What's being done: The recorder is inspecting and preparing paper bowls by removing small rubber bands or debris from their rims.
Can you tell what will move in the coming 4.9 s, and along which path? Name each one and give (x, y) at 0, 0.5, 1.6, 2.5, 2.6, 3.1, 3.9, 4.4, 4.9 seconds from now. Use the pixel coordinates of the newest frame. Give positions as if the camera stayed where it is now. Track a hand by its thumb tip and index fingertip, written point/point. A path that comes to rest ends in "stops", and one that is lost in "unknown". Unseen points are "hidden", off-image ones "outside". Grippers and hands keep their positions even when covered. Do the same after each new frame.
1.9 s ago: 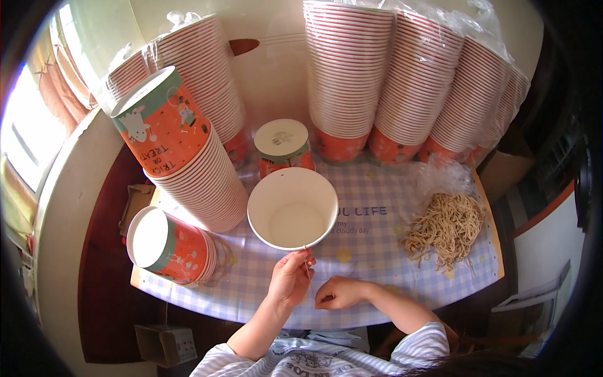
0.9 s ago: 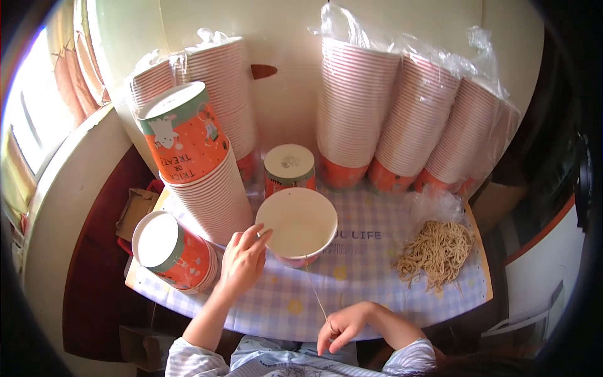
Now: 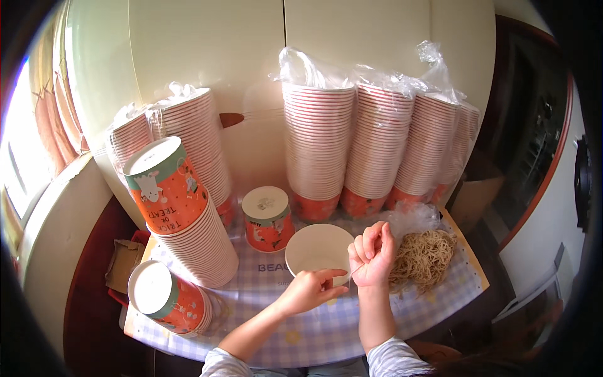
orange Halloween paper bucket: (320, 256) (317, 257) (332, 252) (319, 247) (319, 247) (325, 249) (337, 256) stops
piece of tan twine: (356, 270) (324, 273) (327, 274) (332, 287) (332, 288) (335, 283) (339, 281) (340, 271) (336, 262)
left hand: (345, 287)/(344, 274) (275, 249)/(275, 244) (285, 257)/(284, 252) (296, 260)/(292, 256) (296, 260)/(292, 255) (300, 261)/(299, 251) (308, 280)/(311, 273) (304, 278)/(309, 269) (311, 276)/(309, 267)
right hand: (389, 222)/(373, 238) (313, 267)/(308, 242) (313, 259)/(319, 261) (319, 266)/(315, 260) (317, 267)/(313, 260) (321, 268)/(320, 267) (316, 280)/(317, 276) (326, 271)/(328, 270) (326, 268)/(326, 267)

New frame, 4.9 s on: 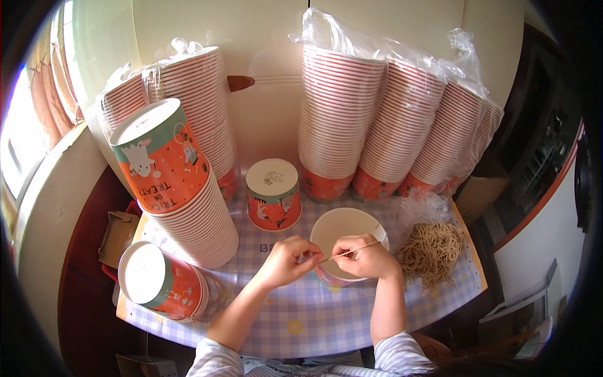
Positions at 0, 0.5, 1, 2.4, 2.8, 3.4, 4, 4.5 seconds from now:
piece of tan twine: (349, 252) (347, 248) (337, 247) (325, 261) stops
right hand: (338, 257)/(338, 256) (341, 259)/(342, 260) (341, 260)/(342, 258) (340, 267)/(337, 257) (320, 265)/(320, 251) (324, 259)/(325, 255) stops

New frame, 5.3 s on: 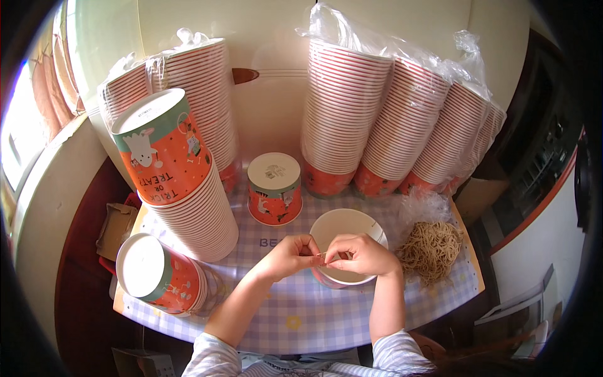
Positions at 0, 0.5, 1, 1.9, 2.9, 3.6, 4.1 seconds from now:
right hand: (332, 267)/(329, 261) (330, 265)/(328, 259) (325, 260)/(328, 255) (324, 257)/(325, 251) (325, 255)/(329, 249) (326, 253)/(326, 247) (326, 255)/(322, 250)

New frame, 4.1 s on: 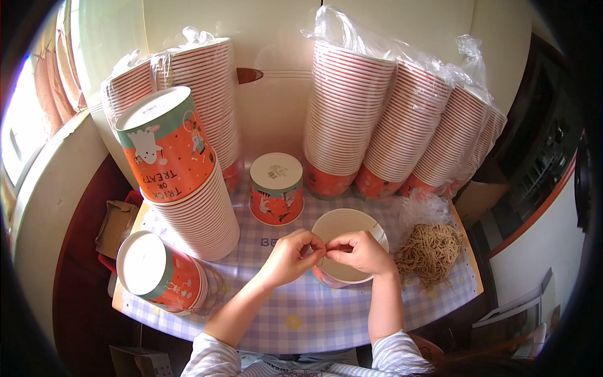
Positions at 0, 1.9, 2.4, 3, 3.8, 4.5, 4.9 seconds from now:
right hand: (327, 255)/(324, 250) (331, 242)/(330, 242) (330, 242)/(329, 242) (328, 245)/(326, 244) (325, 247)/(324, 246) stops

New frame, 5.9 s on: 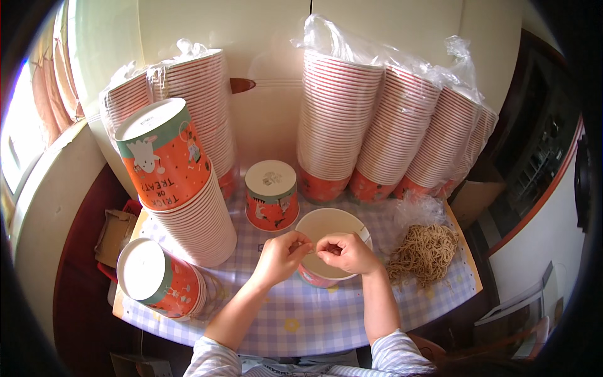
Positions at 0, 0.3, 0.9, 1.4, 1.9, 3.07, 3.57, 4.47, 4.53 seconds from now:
piece of tan twine: (315, 251) (313, 252) (317, 260) (314, 285) (341, 297) (335, 292) (339, 297) (338, 295) (343, 298)
left hand: (309, 248)/(306, 244) (307, 255)/(306, 246) (312, 266)/(306, 263) (306, 294)/(303, 290) (308, 311)/(305, 307) (322, 298)/(323, 298) (313, 288)/(313, 290) stops
right hand: (319, 254)/(320, 252) (320, 255)/(321, 253) (321, 259)/(327, 244) (318, 288)/(318, 280) (323, 308)/(322, 307) (349, 286)/(348, 282) (320, 308)/(324, 309) (329, 309)/(329, 303) (321, 317)/(324, 309)

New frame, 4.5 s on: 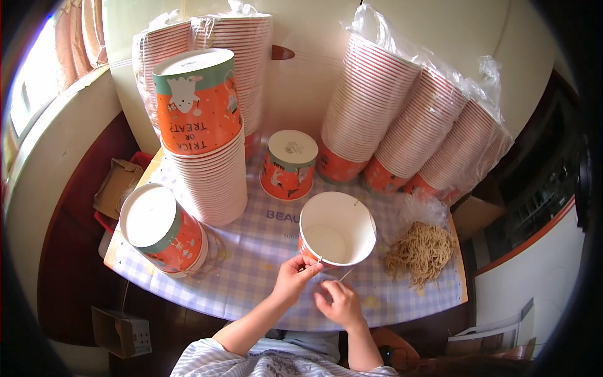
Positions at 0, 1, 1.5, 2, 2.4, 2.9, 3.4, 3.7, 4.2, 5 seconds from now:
orange Halloween paper bucket: (337, 232) (337, 233) (338, 232) (338, 233) (299, 285) (165, 239) (151, 205) (164, 211) (170, 221) (170, 223)
piece of tan twine: (342, 277) (341, 278) (342, 278) (345, 269) (305, 309) (237, 219) hidden hidden hidden hidden
left hand: (319, 264)/(315, 265) (317, 259)/(314, 259) (317, 257)/(312, 258) (290, 249)/(290, 240) (259, 284)/(262, 252) (110, 208)/(122, 210) (125, 208)/(131, 204) (133, 215)/(142, 208) (139, 228)/(154, 222) (140, 233)/(152, 223)
right hand: (318, 293)/(323, 285) (318, 291)/(316, 290) (320, 294)/(317, 293) (349, 269)/(362, 251) (347, 284)/(345, 284) (232, 242)/(231, 217) (187, 237)/(180, 177) (187, 241)/(192, 185) (192, 248)/(196, 198) (196, 250)/(199, 202)

